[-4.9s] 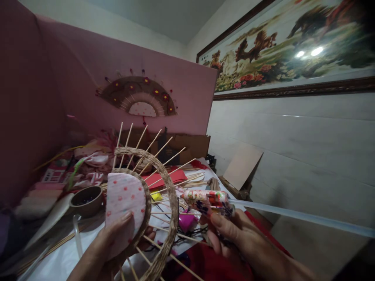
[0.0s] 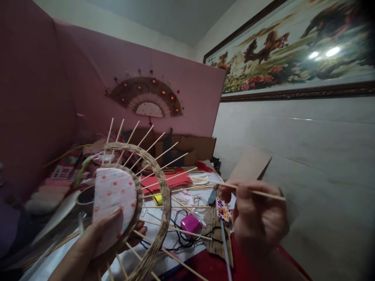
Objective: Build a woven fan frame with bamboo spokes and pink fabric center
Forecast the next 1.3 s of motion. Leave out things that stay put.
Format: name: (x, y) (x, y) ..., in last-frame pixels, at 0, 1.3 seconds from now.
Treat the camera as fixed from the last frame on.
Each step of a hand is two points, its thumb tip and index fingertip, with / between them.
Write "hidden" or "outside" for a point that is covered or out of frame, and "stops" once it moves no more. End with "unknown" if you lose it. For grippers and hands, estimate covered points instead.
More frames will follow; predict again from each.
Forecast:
bamboo stick: (253, 192) (206, 221)
right hand: (239, 189)/(242, 186) (204, 228)/(196, 217)

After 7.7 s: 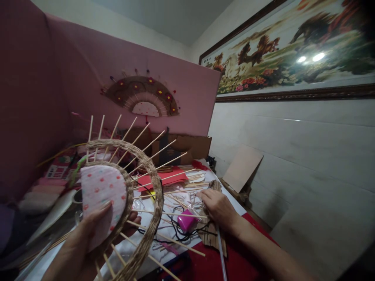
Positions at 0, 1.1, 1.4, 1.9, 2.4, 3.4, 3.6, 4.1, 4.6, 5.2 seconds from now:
woven fan frame with bamboo spokes and pink fabric center: (124, 199) (123, 204) (123, 205) (123, 204) (122, 203) (116, 197) (116, 197) (106, 198) (109, 201) (116, 191)
black cord: (182, 230) (156, 215) (155, 218) (156, 220) (164, 223) (157, 240) (155, 242) (163, 235) (160, 235) (167, 225)
left hand: (117, 211)/(120, 199) (118, 210)/(128, 201) (118, 209)/(127, 204) (115, 208)/(124, 204) (115, 205)/(123, 201) (119, 207)/(121, 202) (119, 209)/(121, 204) (108, 206)/(111, 201) (107, 206)/(115, 202) (120, 206)/(136, 197)
right hand: (203, 201)/(198, 198) (135, 245)/(130, 216) (136, 241)/(129, 233) (154, 240)/(162, 241) (163, 242)/(166, 244) outside outside (178, 279)/(165, 262) outside/(160, 275) unknown

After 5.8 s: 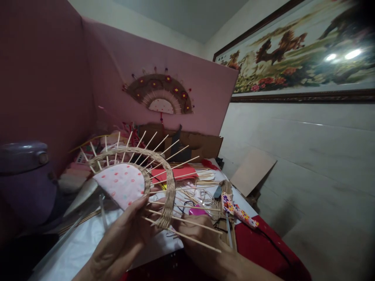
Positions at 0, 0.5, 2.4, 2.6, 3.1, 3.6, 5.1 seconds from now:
woven fan frame with bamboo spokes and pink fabric center: (130, 176) (122, 175) (124, 174) (126, 176) (127, 183) (121, 182) (124, 181)
black cord: (184, 209) (184, 215) (166, 235) (171, 228) (188, 214) (190, 217) hidden
left hand: (152, 199)/(157, 188) (145, 196)/(151, 189) (152, 195)/(152, 182) (149, 193)/(154, 182) (152, 193)/(163, 187) (154, 195)/(159, 185) (154, 198)/(161, 189)
right hand: (178, 229)/(174, 238) (195, 227)/(185, 225) (161, 272)/(161, 270) (181, 248)/(182, 264) (192, 208)/(184, 207) (202, 206)/(197, 210) unknown

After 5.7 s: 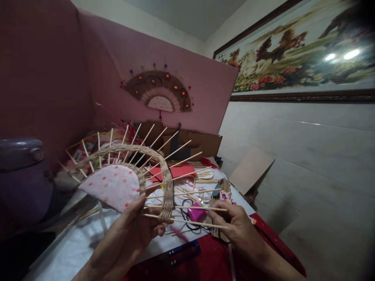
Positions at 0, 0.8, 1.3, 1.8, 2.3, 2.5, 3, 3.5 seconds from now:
black cord: (185, 207) (187, 221) (192, 221) (197, 220) (203, 208) (200, 213) (176, 222) (166, 233)
left hand: (150, 197)/(159, 184) (153, 195)/(159, 184) (152, 194)/(161, 180) (152, 199)/(157, 182) (153, 199)/(163, 190) (154, 199)/(165, 194) (153, 199)/(165, 193) (153, 197)/(157, 182)
right hand: (210, 213)/(214, 225) outside unknown

